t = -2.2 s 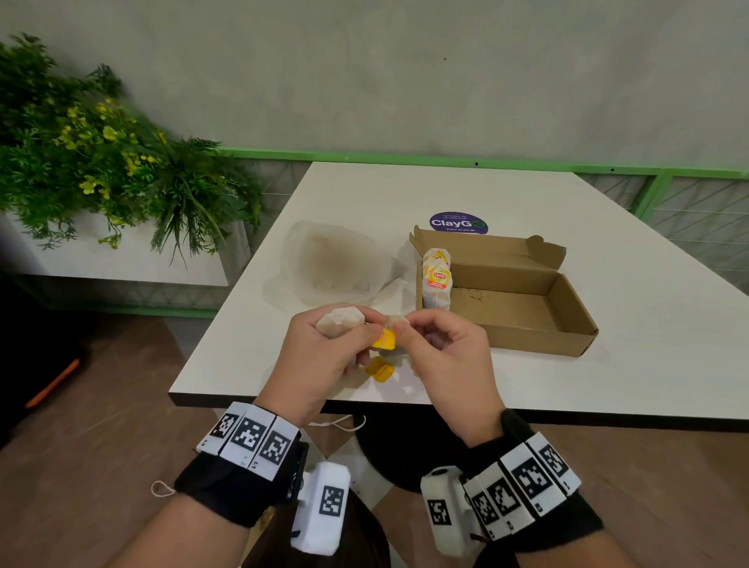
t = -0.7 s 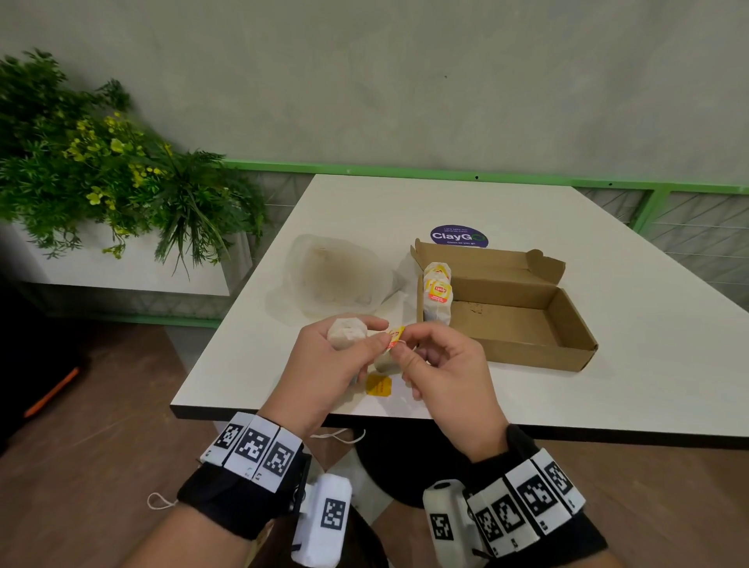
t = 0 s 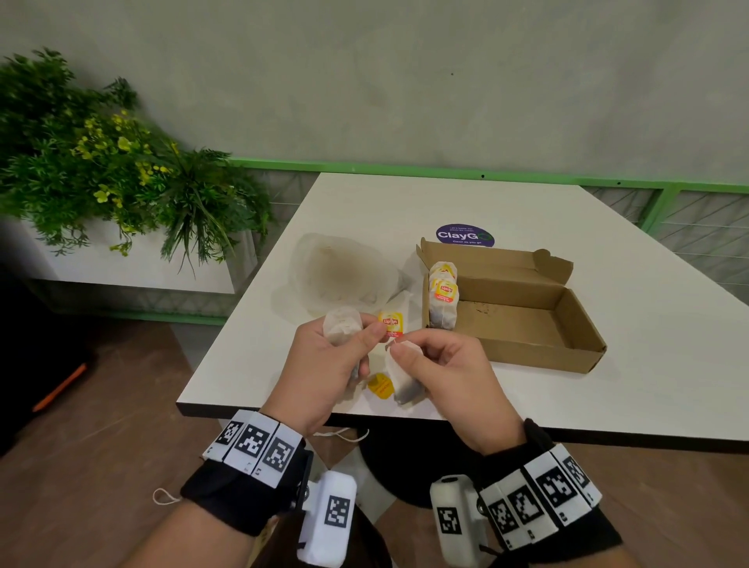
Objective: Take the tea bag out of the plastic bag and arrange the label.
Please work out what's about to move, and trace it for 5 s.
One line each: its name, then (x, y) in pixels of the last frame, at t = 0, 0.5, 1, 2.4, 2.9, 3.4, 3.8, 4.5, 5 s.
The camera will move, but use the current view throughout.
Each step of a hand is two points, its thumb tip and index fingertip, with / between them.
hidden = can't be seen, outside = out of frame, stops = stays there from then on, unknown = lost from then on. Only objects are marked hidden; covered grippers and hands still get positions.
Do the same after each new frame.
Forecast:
tea bag with yellow tag: (405, 377) (410, 379) (412, 386) (461, 348) (402, 362) (435, 331) (434, 296) (404, 365) (418, 355)
tea bag with yellow tag: (342, 327) (346, 327) (350, 329) (365, 345) (323, 320) (342, 324) (355, 339) (328, 323) (339, 328)
left hand: (379, 323)/(383, 327) (380, 329)/(382, 338) (382, 327)/(382, 333) (400, 358)/(398, 363) (357, 313)/(357, 318) (380, 329)/(377, 334) (399, 355)/(398, 350) (369, 323)/(365, 322) (383, 333)/(379, 331)
right hand: (398, 346)/(389, 344) (400, 346)/(393, 354) (398, 349)/(390, 355) (457, 317)/(451, 318) (405, 356)/(397, 343) (444, 331)/(435, 329) (439, 286)/(438, 288) (398, 358)/(399, 349) (423, 338)/(424, 355)

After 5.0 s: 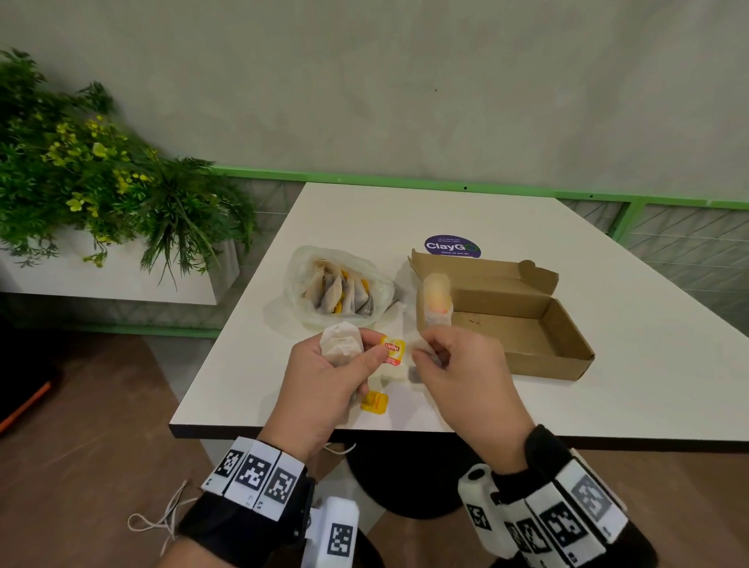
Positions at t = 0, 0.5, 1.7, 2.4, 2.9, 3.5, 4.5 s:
tea bag with yellow tag: (419, 368) (407, 382) (412, 390) (406, 382) (396, 373) (397, 370) (454, 307)
tea bag with yellow tag: (341, 343) (342, 347) (352, 358) (358, 355) (361, 358) (348, 344) (338, 334)
left hand: (384, 347)/(380, 345) (390, 350)/(384, 345) (392, 353)/(387, 344) (386, 358)/(395, 351) (395, 362)/(395, 354) (390, 353)/(387, 341) (361, 332)/(356, 331)
right hand: (423, 351)/(425, 368) (388, 379)/(396, 378) (406, 382)/(401, 383) (410, 367)/(398, 372) (399, 369)/(395, 367) (402, 351)/(402, 354) (455, 297)/(461, 296)

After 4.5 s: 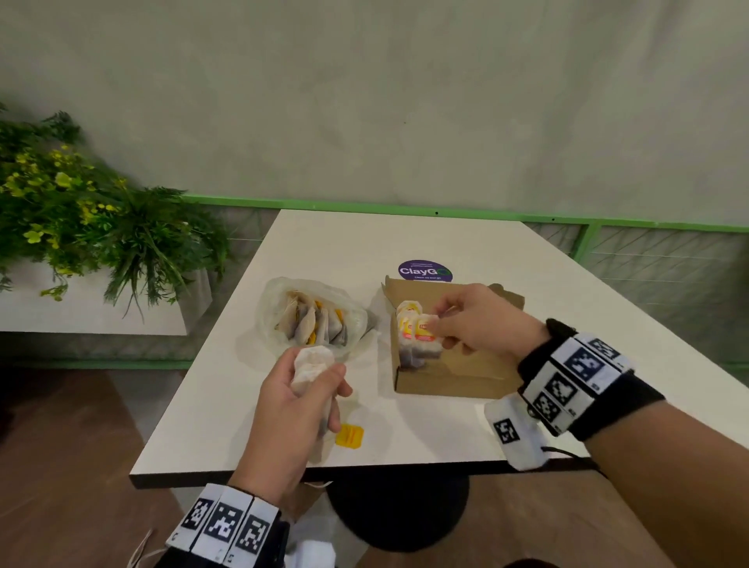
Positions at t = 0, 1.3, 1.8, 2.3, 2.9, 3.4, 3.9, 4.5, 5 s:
tea bag with yellow tag: (426, 335) (412, 342) stops
tea bag with yellow tag: hidden hidden (359, 383) (399, 380) (410, 366) (415, 329) (387, 405) (393, 427) (382, 407)
tea bag with yellow tag: (311, 368) (325, 367) (332, 379) (314, 373) (334, 388) (340, 395) (318, 384) (324, 380) (324, 377)
left hand: (334, 364)/(330, 363) (339, 372)/(337, 339) (365, 375)/(364, 378) (343, 375)/(350, 364) (373, 401)/(371, 398) (382, 405)/(377, 409) (363, 399)/(356, 398) (365, 389)/(366, 385) (364, 375)/(358, 388)
right hand: (427, 324)/(432, 323) (414, 337)/(405, 343) (366, 399)/(372, 373) (402, 384)/(406, 393) (416, 369)/(413, 378) (420, 335)/(416, 337) (385, 394)/(387, 394) (394, 427)/(384, 416) (384, 409)/(374, 384)

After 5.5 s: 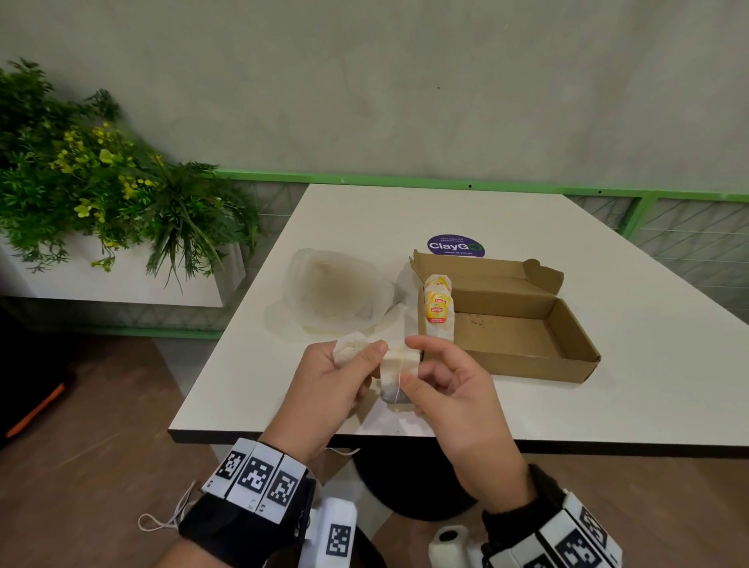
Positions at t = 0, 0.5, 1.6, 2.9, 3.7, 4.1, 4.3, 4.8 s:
tea bag with yellow tag: (399, 376) (393, 372) (395, 373) (399, 381) (398, 377) (393, 378) (393, 379) (453, 308)
left hand: (382, 340)/(375, 375) (388, 362)/(389, 361) (396, 360)/(390, 360) (397, 364)/(381, 361) (385, 356)/(393, 360) (387, 360)/(391, 362) (388, 361)/(392, 360) (370, 341)/(383, 358)
right hand: (403, 376)/(406, 342) (400, 368)/(397, 355) (402, 374)/(395, 365) (410, 372)/(398, 361) (405, 363)/(411, 344) (400, 369)/(404, 372) (400, 372)/(395, 375) (456, 304)/(461, 308)

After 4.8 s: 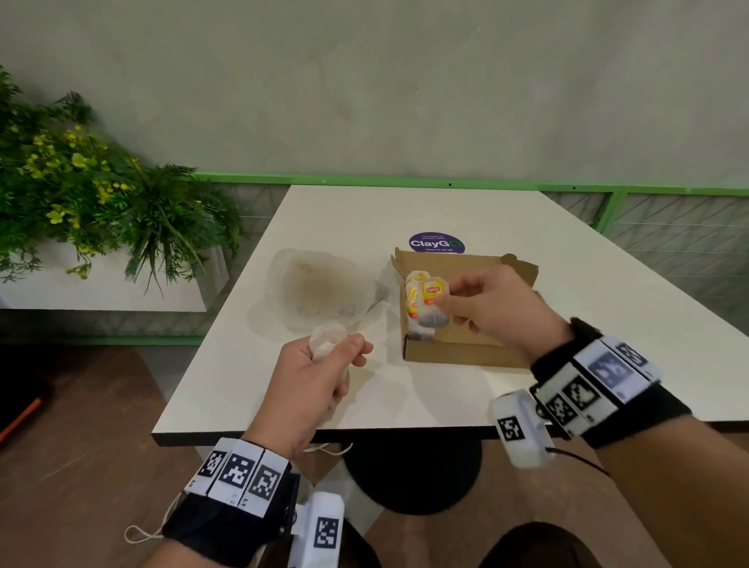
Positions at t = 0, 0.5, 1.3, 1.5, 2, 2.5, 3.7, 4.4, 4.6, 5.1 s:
tea bag with yellow tag: (433, 302) (422, 325) (419, 315) (419, 314) (420, 312) hidden (415, 306) stops
white tea bag: hidden hidden hidden hidden hidden hidden (381, 366) (412, 335) (433, 303) (420, 321)
tea bag with yellow tag: (329, 341) (328, 342) (329, 342) (330, 341) (331, 353) (344, 359) (364, 357) stops
left hand: (352, 337)/(365, 353) (354, 337)/(366, 358) (356, 337)/(365, 359) (356, 336)/(367, 358) (347, 341)/(353, 332) (361, 339)/(363, 336) (366, 336)/(372, 363) (359, 342)/(372, 343) stops
right hand: (435, 299)/(440, 302) (431, 325)/(436, 312) (429, 357)/(422, 356) (430, 362)/(418, 355) (417, 369)/(416, 352) (401, 322)/(399, 319) (392, 354)/(390, 351) (417, 339)/(419, 333) (441, 305)/(447, 305) (432, 317)/(436, 314)

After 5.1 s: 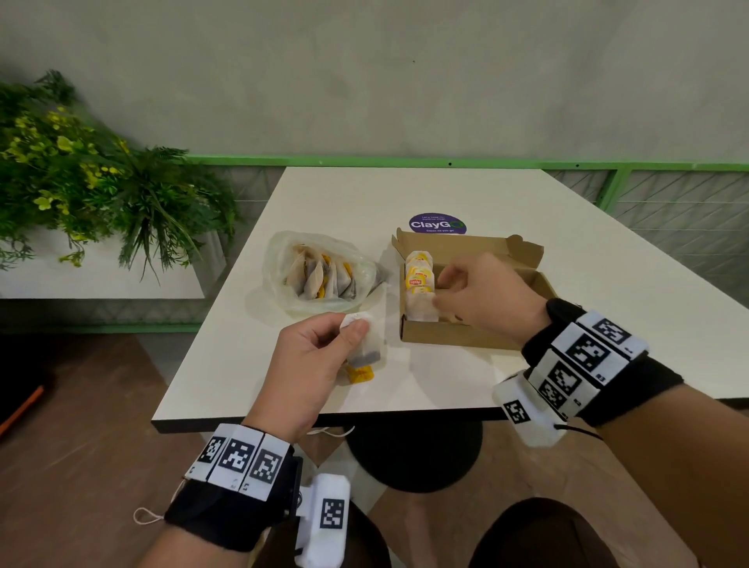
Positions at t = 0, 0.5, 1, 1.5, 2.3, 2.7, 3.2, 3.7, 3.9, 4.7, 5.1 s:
tea bag with yellow tag: (362, 340) (363, 340) (367, 341) (390, 334) (418, 320) (398, 329) (398, 325) (380, 342) (378, 344) (387, 364) (384, 362)
left hand: (359, 322)/(372, 326) (362, 320)/(370, 326) (364, 327)/(375, 333) (387, 358)/(380, 324) (373, 371)/(376, 373) (372, 351)/(378, 357) (373, 349)/(376, 346) (369, 360)/(374, 337) (362, 348)/(365, 322) (366, 349)/(365, 324) (360, 339)/(358, 314)
right hand: (435, 298)/(439, 295) (414, 348)/(432, 346) (399, 316)/(400, 310) (397, 333)/(393, 330) (426, 318)/(424, 318) (404, 334)/(402, 329) (402, 331)/(398, 326) (381, 348)/(373, 345) stops

